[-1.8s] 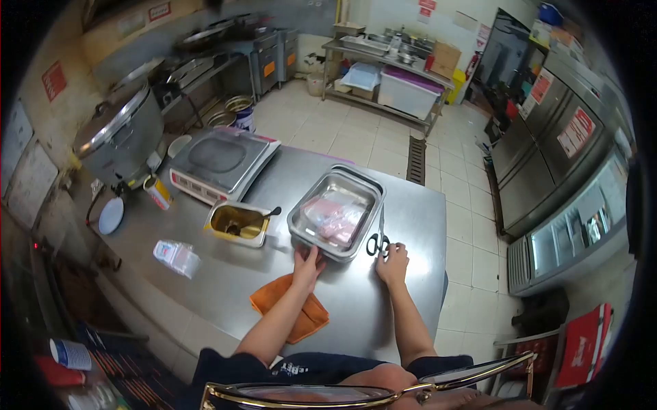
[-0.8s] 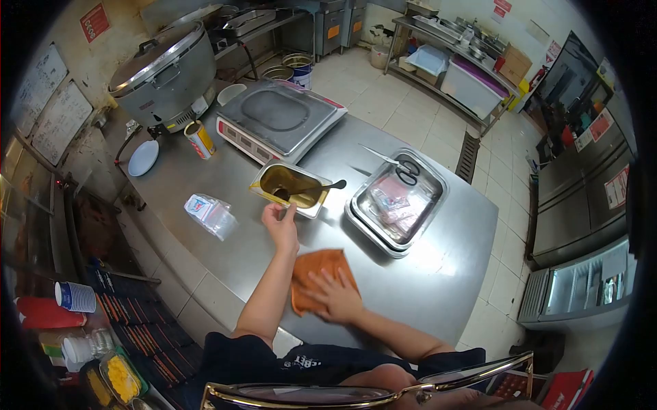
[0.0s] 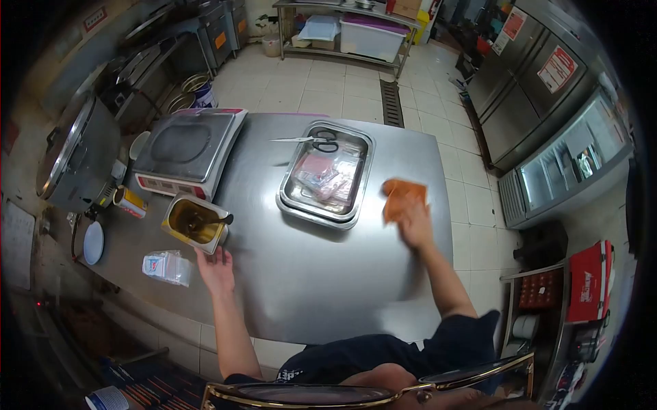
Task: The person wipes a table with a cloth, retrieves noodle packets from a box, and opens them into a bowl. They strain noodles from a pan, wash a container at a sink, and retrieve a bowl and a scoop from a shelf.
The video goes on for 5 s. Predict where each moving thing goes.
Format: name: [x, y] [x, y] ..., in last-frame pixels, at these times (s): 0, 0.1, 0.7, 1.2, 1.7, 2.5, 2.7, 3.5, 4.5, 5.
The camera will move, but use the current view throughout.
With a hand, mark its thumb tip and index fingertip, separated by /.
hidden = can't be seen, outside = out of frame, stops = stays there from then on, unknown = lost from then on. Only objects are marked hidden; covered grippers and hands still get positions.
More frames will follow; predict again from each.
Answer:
stack of steel trays: [325, 175] [325, 175] [275, 162] [267, 160] stops
orange cloth: [404, 201] [414, 171] [334, 147] [410, 198] [208, 228] [196, 262] [196, 262] [394, 260] [372, 286] [161, 274]
small steel sauce pan with spoon: [196, 223] [196, 223] [202, 240] [204, 286] [145, 355] [134, 331] [139, 325] [193, 262] [321, 229] [321, 229]
pack of clear plastic bags: [167, 268] [167, 268] [167, 268] [167, 268] [167, 268] [175, 254] [217, 183] [233, 190] [233, 190] hidden
left hand: [198, 245]/[202, 241] [198, 248]/[202, 243] [202, 261]/[201, 261] [206, 313]/[204, 309] [156, 379]/[153, 377] [140, 357]/[136, 354] [143, 350]/[139, 346] [184, 293]/[182, 284] [273, 307]/[268, 294] [149, 326]/[143, 312]
right hand: [401, 215]/[402, 198] [402, 181]/[403, 168] [322, 150]/[321, 139] [418, 200]/[403, 184] [201, 247]/[197, 227] [169, 263]/[164, 252] [191, 195]/[186, 183] [373, 271]/[375, 259] [353, 294]/[376, 275] [162, 283]/[151, 269]

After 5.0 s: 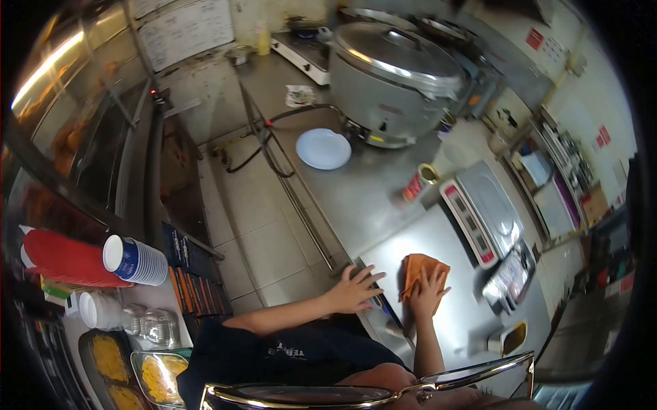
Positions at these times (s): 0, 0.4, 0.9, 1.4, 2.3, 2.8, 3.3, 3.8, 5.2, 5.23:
orange cloth: [424, 278] [421, 259] hidden hidden hidden hidden hidden hidden hidden hidden
left hand: [371, 304]/[381, 290] [271, 211]/[272, 197] [216, 160]/[215, 155] [172, 100]/[174, 96] [99, 20]/[100, 8] [100, 20]/[100, 8] [101, 21]/[99, 10] [102, 21]/[99, 12] [163, 49]/[160, 51] [167, 53]/[169, 56]
right hand: [419, 285]/[425, 268] [413, 263]/[421, 255] [284, 158]/[295, 152] [173, 60]/[172, 56] [115, 4]/[104, 6] unknown

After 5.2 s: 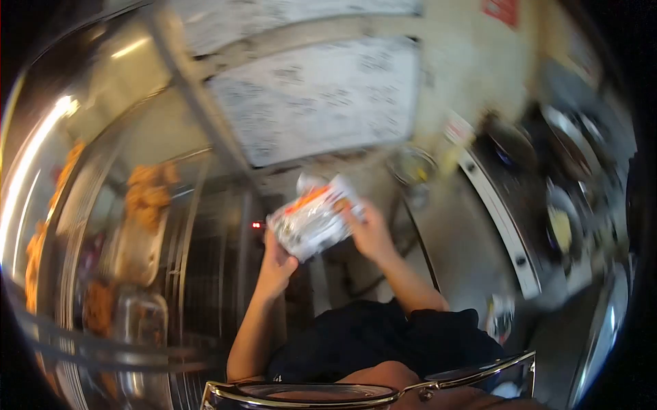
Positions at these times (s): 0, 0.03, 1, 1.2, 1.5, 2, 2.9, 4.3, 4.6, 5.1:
instant noodle packet: [313, 218] [326, 234] [431, 330] [458, 313] [472, 289] [515, 280] [517, 341] [531, 269] [526, 272] [507, 276]
instant noodle packet: [310, 184] [316, 206] [475, 289] stops
left hand: [299, 251]/[283, 219] [312, 251]/[307, 226] [427, 315]/[428, 308] [448, 304]/[446, 298] [460, 284]/[459, 280] [506, 283]/[504, 279] [501, 340]/[508, 329] [522, 267]/[522, 263] [516, 274]/[518, 271] [487, 278]/[502, 282]
right hand: [346, 206]/[344, 196] [349, 226]/[348, 217] [418, 337]/[434, 310] [444, 321]/[459, 301] [460, 301]/[470, 282] [499, 287]/[507, 282] [508, 343]/[509, 344] [528, 294]/[532, 293] [522, 290]/[525, 286] [494, 301]/[513, 279]

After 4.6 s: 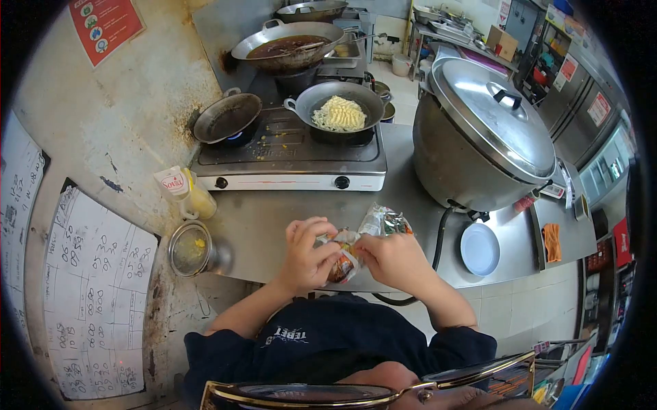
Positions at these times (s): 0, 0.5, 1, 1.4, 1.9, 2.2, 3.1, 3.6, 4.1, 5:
instant noodle packet: [343, 256] [332, 284] [330, 291] [325, 292] [300, 295] [271, 264] [270, 249] stops
instant noodle packet: [340, 246] [340, 246] [340, 246] [340, 246] [340, 246] [342, 254] [350, 265] [340, 251] [340, 278] [348, 265]
foil seasoning sachets: hidden hidden hidden hidden [299, 278] [300, 224] stops
left hand: [340, 253]/[337, 249] [321, 291]/[342, 255] [317, 293]/[344, 279] [309, 288]/[333, 289] [293, 313]/[307, 293] [279, 285]/[266, 256] [328, 247]/[325, 247] [342, 240]/[340, 240] [338, 275]/[333, 271] [342, 261]/[339, 258]
right hand: [365, 254]/[362, 247] [353, 302]/[341, 266] [344, 284]/[337, 276] [335, 284]/[329, 284] [299, 267]/[296, 264] [316, 239]/[315, 212] [371, 252]/[374, 235] [346, 253]/[350, 243] [347, 274]/[348, 272] [349, 256]/[350, 252]

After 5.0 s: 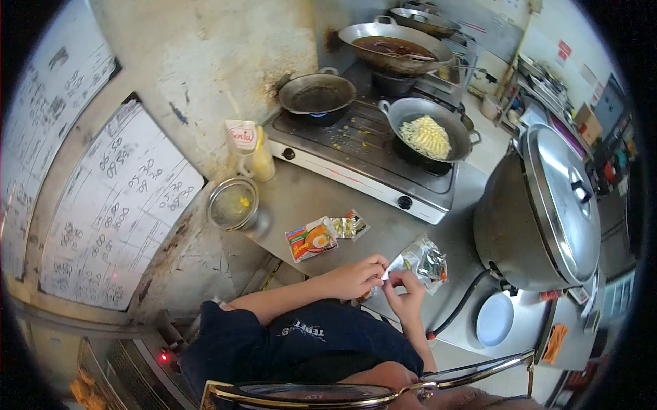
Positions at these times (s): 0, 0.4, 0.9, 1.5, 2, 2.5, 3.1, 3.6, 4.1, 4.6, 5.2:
instant noodle packet: [378, 284] [374, 285] [377, 282] [373, 281] [375, 267] [364, 275] [354, 294] [354, 296] [359, 300] [349, 284] [378, 252]
foil seasoning sachets: hidden hidden hidden hidden hidden hidden hidden hidden hidden [403, 257] [385, 234]
left hand: [380, 281]/[379, 277] [378, 273]/[377, 271] [375, 278]/[378, 270] [374, 279]/[373, 268] [369, 299]/[371, 248] [359, 295]/[380, 252] [352, 285]/[372, 289] [351, 292]/[364, 296] [342, 303]/[364, 294] [336, 289]/[347, 274] [226, 250]/[210, 245]
right hand: [387, 279]/[389, 276] [392, 271]/[392, 269] [393, 278]/[392, 274] [398, 282]/[400, 278] [405, 269]/[406, 271] [386, 281]/[388, 271] [373, 292]/[362, 284] [371, 298]/[363, 292] [381, 295]/[378, 292] [410, 262]/[417, 245] [305, 252]/[307, 226]

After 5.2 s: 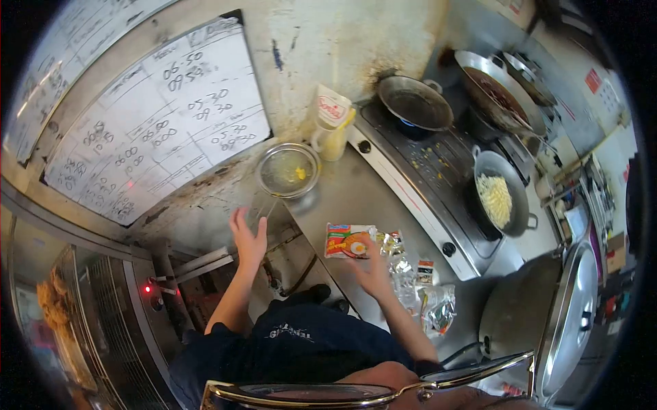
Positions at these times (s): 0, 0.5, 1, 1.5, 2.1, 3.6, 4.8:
wire mesh strainer: [287, 169] [298, 168] [289, 170] [316, 147] [530, 191] [503, 192] [538, 190]
left hand: [268, 220]/[254, 209] [247, 247]/[242, 240] [258, 221]/[254, 211] [257, 223]/[253, 214] [257, 278]/[256, 269] [261, 286]/[258, 274] [257, 297]/[255, 286]
right hand: [349, 260]/[362, 235] [299, 207]/[295, 207] [313, 208]/[316, 195] [331, 199]/[329, 193] [537, 243]/[540, 230] [526, 236]/[527, 224] [533, 247]/[537, 234]

